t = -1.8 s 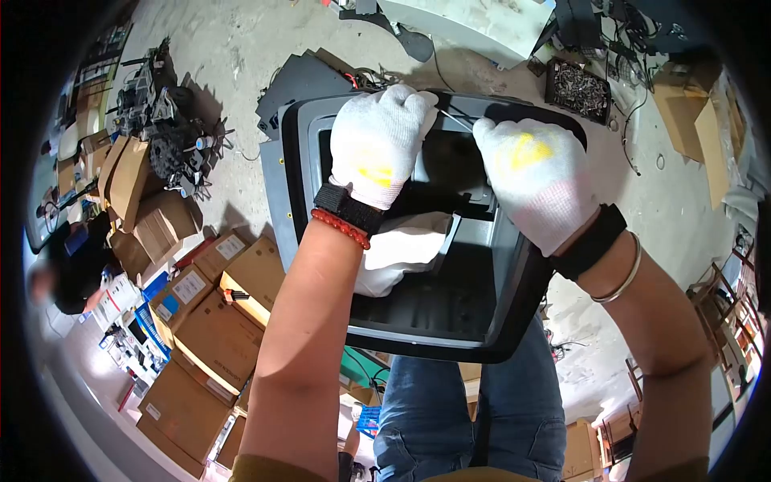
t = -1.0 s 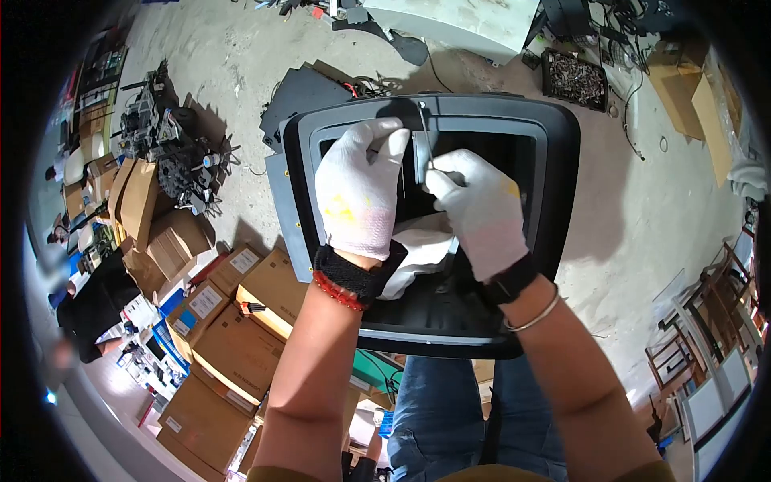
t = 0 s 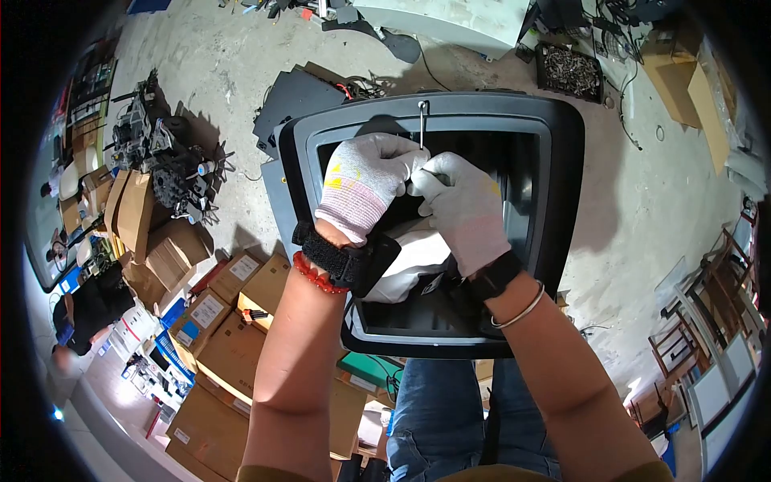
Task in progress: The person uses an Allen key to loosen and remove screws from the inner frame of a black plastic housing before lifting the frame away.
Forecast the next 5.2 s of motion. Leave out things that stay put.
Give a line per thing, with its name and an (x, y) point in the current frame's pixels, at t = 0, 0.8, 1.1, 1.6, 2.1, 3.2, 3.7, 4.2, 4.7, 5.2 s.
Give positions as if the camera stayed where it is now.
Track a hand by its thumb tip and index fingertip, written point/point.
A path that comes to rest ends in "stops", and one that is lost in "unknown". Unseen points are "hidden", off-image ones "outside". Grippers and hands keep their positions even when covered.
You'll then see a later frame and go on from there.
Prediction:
metal Allen key: (422, 130) (454, 106) (461, 105) (462, 100) (421, 140) (421, 139) (433, 137) (459, 111) (458, 105) (425, 138)
left hand: (422, 159)/(420, 154) (395, 130)/(403, 92) (423, 111)/(421, 93) (421, 106)/(419, 95) (391, 126)/(393, 102) (391, 122)/(400, 100) (398, 126)/(417, 111) (405, 125)/(418, 100) (418, 108)/(410, 99) (388, 119)/(390, 97)
right hand: (417, 180)/(416, 178) (506, 124)/(491, 99) (513, 121)/(497, 96) (508, 121)/(494, 94) (433, 194)/(424, 182) (420, 177)/(406, 181) (438, 172)/(433, 178) (505, 134)/(498, 115) (506, 110)/(493, 89) (444, 171)/(448, 177)

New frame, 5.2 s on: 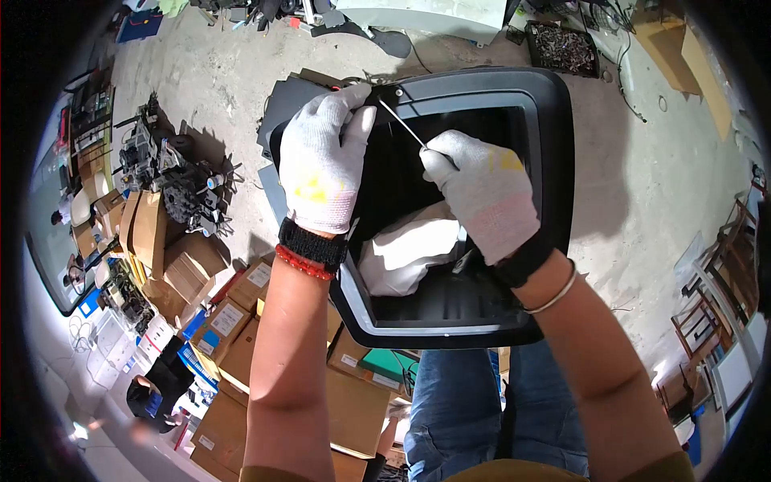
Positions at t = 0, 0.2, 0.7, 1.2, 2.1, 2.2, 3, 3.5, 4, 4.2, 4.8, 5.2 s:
metal Allen key: (404, 124) (408, 120) (410, 121) (413, 123) (434, 103) (433, 89) (411, 128) (413, 127) (413, 127) (412, 125) (435, 100) (441, 84)
left hand: (364, 111)/(363, 90) (367, 116)/(367, 100) (376, 122)/(376, 105) (381, 116)/(381, 97) (393, 115)/(398, 92) (392, 108)/(395, 91) (375, 110)/(372, 79) (361, 119)/(362, 93) (364, 120)/(367, 95) (368, 118)/(375, 92) (393, 119)/(404, 94) (399, 92)/(392, 84)
right hand: (425, 154)/(433, 161) (428, 147)/(432, 157) (431, 151)/(432, 166) (433, 152)/(434, 169) (479, 132)/(473, 119) (488, 100)/(474, 81) (434, 160)/(439, 164) (428, 163)/(427, 167) (428, 160)/(431, 169) (426, 160)/(425, 169) (483, 115)/(477, 100) (484, 81)/(483, 69)

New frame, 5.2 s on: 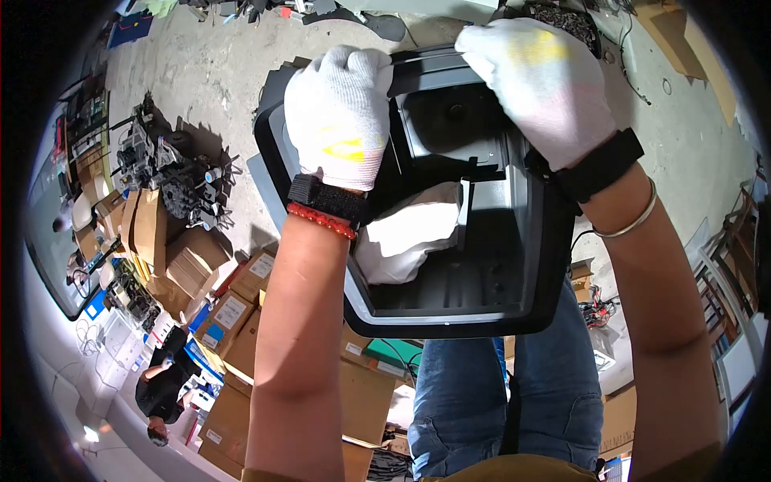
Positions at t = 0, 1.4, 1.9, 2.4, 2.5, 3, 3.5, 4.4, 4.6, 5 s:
metal Allen key: (425, 57) (377, 92) (375, 96) (402, 91) (406, 82) (398, 88) (390, 95) (377, 93) stops
left hand: (383, 69)/(375, 62) (372, 117)/(378, 117) (376, 116)/(380, 120) (418, 103)/(434, 113) (425, 83)/(451, 101) (431, 56)/(457, 59) (395, 119)/(413, 123) (366, 114)/(393, 125) stops
right hand: (472, 51)/(471, 39) (437, 108)/(433, 94) (422, 114)/(397, 81) (436, 72)/(382, 53) (434, 56)/(378, 52) (439, 55)/(401, 51) (463, 69)/(400, 55) (441, 94)/(386, 66) (439, 94)/(389, 63) (434, 97)/(382, 69)

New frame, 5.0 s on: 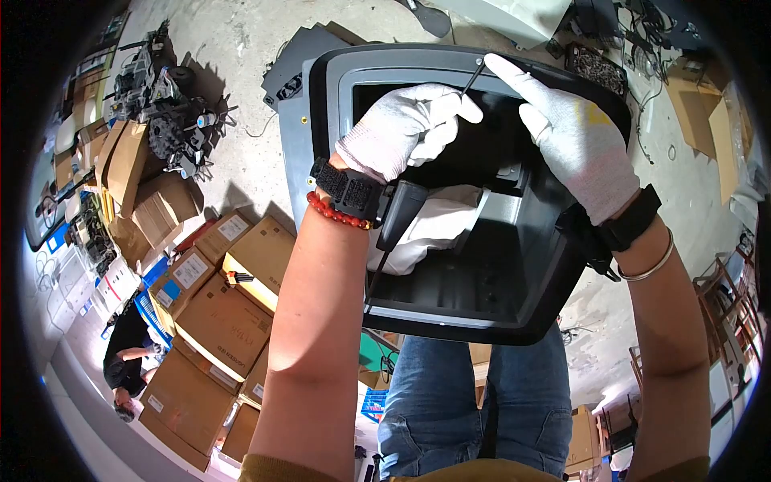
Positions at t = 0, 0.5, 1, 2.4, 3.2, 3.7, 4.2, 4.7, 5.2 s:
metal Allen key: (472, 80) (465, 80) (476, 88) (465, 107) (466, 101) (468, 99) (465, 102) (465, 103) (535, 84)
left hand: (456, 98)/(471, 117) (454, 98)/(465, 118) (483, 112)/(488, 120) (439, 88)/(459, 68) (432, 81)/(469, 54) (430, 78)/(464, 56) (436, 77)/(473, 57) (454, 83)/(486, 68) (484, 79)/(485, 63)
right hand: (524, 108)/(495, 63) (534, 107)/(490, 57) (542, 100)/(486, 58) (454, 145)/(448, 149) (453, 140)/(447, 149) (458, 138)/(451, 147) (461, 142)/(451, 152) (459, 149)/(450, 152) (573, 103)/(579, 92)

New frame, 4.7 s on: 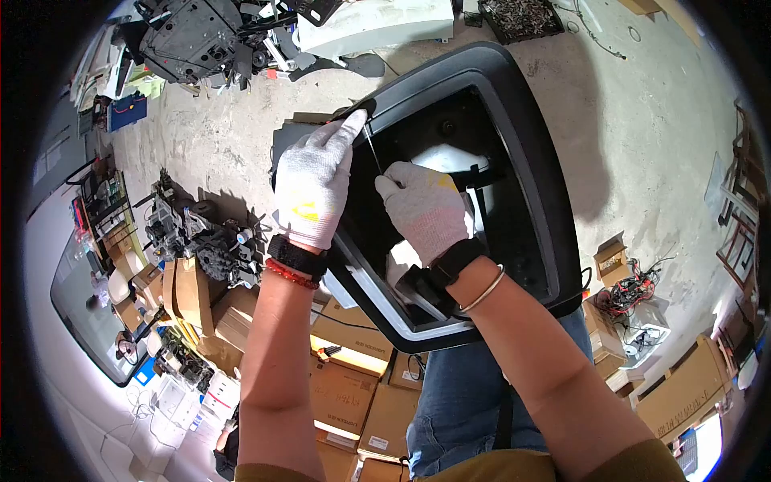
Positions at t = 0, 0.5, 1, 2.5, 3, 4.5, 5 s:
metal Allen key: (372, 148) (396, 100) (386, 118) (376, 147) (394, 128) (373, 81) (385, 88)
left hand: (348, 144)/(360, 116) (366, 124)/(362, 111) (343, 124)/(340, 114) (348, 136)/(356, 109) (357, 132)/(364, 109) (364, 107)/(355, 113) (363, 110)/(352, 112)
right hand: (388, 185)/(388, 189) (436, 86)/(438, 70) (430, 122)/(436, 126) (389, 187)/(390, 188) (430, 147)/(434, 147) (393, 43)/(393, 29) (416, 62)/(407, 53)

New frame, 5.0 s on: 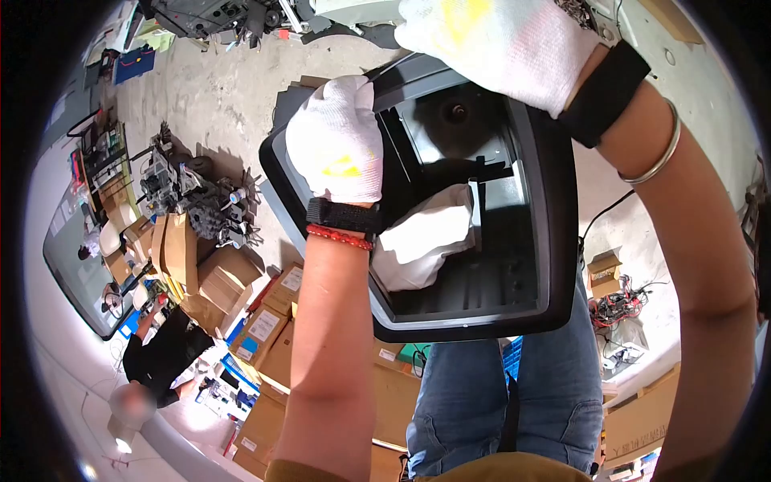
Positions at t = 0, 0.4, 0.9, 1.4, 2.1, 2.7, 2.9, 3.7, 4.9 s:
metal Allen key: (390, 66) (388, 50) (380, 51) (404, 122) (551, 176) (622, 171) (621, 175) (620, 180) (609, 183)
left hand: (365, 85)/(353, 86) (364, 86)/(357, 90) (362, 85)/(357, 88) (368, 105)/(361, 88) (367, 88)/(359, 97) (360, 87)/(359, 102) (365, 89)/(360, 111) (361, 86)/(358, 108) (363, 85)/(361, 101)
right hand: (432, 40)/(423, 29) (402, 15)/(393, 8) (406, 21)/(401, 16) (429, 133)/(425, 125) (563, 220)/(567, 215) (631, 213)/(637, 209) (633, 219)/(637, 210) (634, 222)/(639, 213) (629, 224)/(630, 211)

